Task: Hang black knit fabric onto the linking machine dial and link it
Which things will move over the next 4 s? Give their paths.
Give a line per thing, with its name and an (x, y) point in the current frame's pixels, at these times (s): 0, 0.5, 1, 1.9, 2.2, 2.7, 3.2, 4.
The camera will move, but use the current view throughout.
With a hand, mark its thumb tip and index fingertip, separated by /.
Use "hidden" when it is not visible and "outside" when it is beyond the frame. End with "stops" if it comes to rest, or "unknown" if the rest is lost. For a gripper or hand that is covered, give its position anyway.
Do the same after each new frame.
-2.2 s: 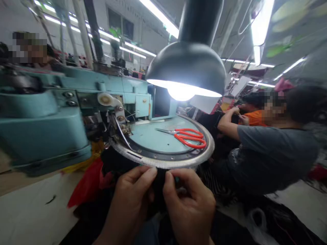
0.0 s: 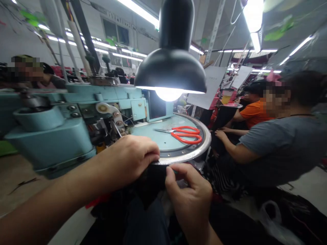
black knit fabric piece with teal edge: (152, 182) (156, 183) (157, 182) (159, 184) (159, 184) (158, 186) (158, 188) (162, 187)
left hand: (156, 156)/(156, 160) (151, 171)/(158, 167) (156, 171)/(162, 165) (165, 169)/(167, 165) (163, 167)/(168, 165) (161, 166)/(166, 164) (163, 166)/(168, 164) (165, 165)/(168, 164)
right hand: (171, 171)/(167, 172) (172, 171)/(167, 172) (172, 170)/(167, 173) (175, 165)/(170, 171) (176, 162)/(170, 173) (171, 166)/(168, 168) stops

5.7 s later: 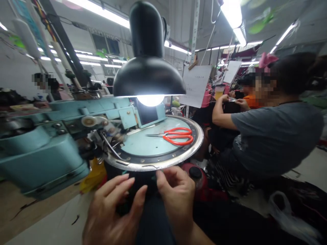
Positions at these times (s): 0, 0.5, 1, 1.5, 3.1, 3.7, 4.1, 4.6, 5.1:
black knit fabric piece with teal edge: (143, 184) (150, 191) (150, 191) (150, 190) (135, 179) (133, 186) (139, 186) (141, 186) (143, 189)
right hand: (158, 170)/(158, 177) (155, 173)/(152, 176) (155, 174)/(153, 175) (156, 174)/(153, 176) (140, 188)/(139, 175) (142, 181)/(136, 176) (148, 179)/(143, 176) (151, 175)/(147, 177) (155, 173)/(152, 177)

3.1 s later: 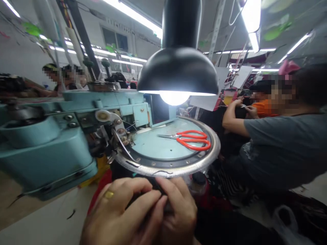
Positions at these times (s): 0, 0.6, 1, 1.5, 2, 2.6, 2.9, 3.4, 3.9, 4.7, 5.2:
black knit fabric piece with teal edge: (148, 184) (148, 193) (153, 193) (155, 193) (159, 197) (162, 195) (162, 196) (139, 195) stops
right hand: (156, 196)/(156, 182) (158, 188)/(154, 182) (165, 186)/(162, 183) (170, 182)/(167, 185) (174, 181)/(172, 186) (174, 180)/(171, 183) (173, 182)/(169, 184) outside outside outside outside/(205, 231)

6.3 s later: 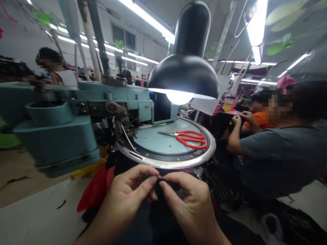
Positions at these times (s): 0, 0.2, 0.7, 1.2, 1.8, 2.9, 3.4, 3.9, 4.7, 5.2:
black knit fabric piece with teal edge: (159, 197) (160, 190) (158, 187) (157, 186) (156, 186) (160, 186) (156, 181) (149, 175) (148, 181) (155, 181)
left hand: (159, 178)/(160, 175) (160, 177)/(161, 176) (157, 171)/(159, 171) (157, 169)/(161, 171) (148, 173)/(159, 167) (159, 174)/(167, 169) unknown
right hand: (165, 184)/(161, 181) (167, 178)/(162, 174) (166, 172)/(164, 170) (166, 175)/(162, 177) (168, 175)/(163, 176) (173, 172)/(168, 176) (181, 187)/(176, 188) (154, 181)/(155, 170) (160, 175)/(159, 173) (165, 176)/(160, 184)

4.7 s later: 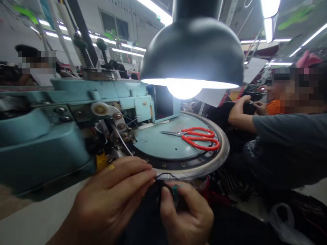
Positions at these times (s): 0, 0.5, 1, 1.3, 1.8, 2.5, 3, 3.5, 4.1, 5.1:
black knit fabric piece with teal edge: (153, 199) (161, 198) (160, 198) (163, 198) (150, 199) (148, 200) (145, 201) (145, 201) (155, 199) (161, 200)
right hand: (167, 188)/(166, 188) (173, 188)/(168, 198) (173, 189)/(167, 197) (179, 185)/(170, 208) (162, 193)/(161, 188) (158, 190)/(152, 186) (156, 183)/(154, 187) (158, 181)/(156, 186) (169, 186)/(165, 190) (177, 186)/(171, 190)

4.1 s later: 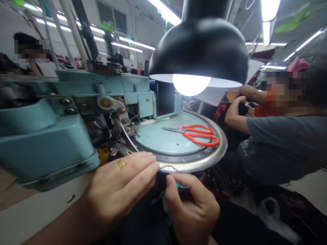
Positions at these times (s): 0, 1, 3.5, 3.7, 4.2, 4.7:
black knit fabric piece with teal edge: (157, 192) (163, 192) (145, 205) (157, 195) (139, 192) (136, 192)
left hand: (147, 180)/(158, 171) (160, 180)/(170, 173) outside (130, 201)/(137, 188) (140, 169)/(147, 169) (138, 166)/(146, 167)
right hand: (172, 178)/(169, 181) (180, 178)/(174, 182) (211, 216)/(204, 208) (193, 216)/(186, 208) (149, 180)/(149, 172) (149, 174)/(147, 172)

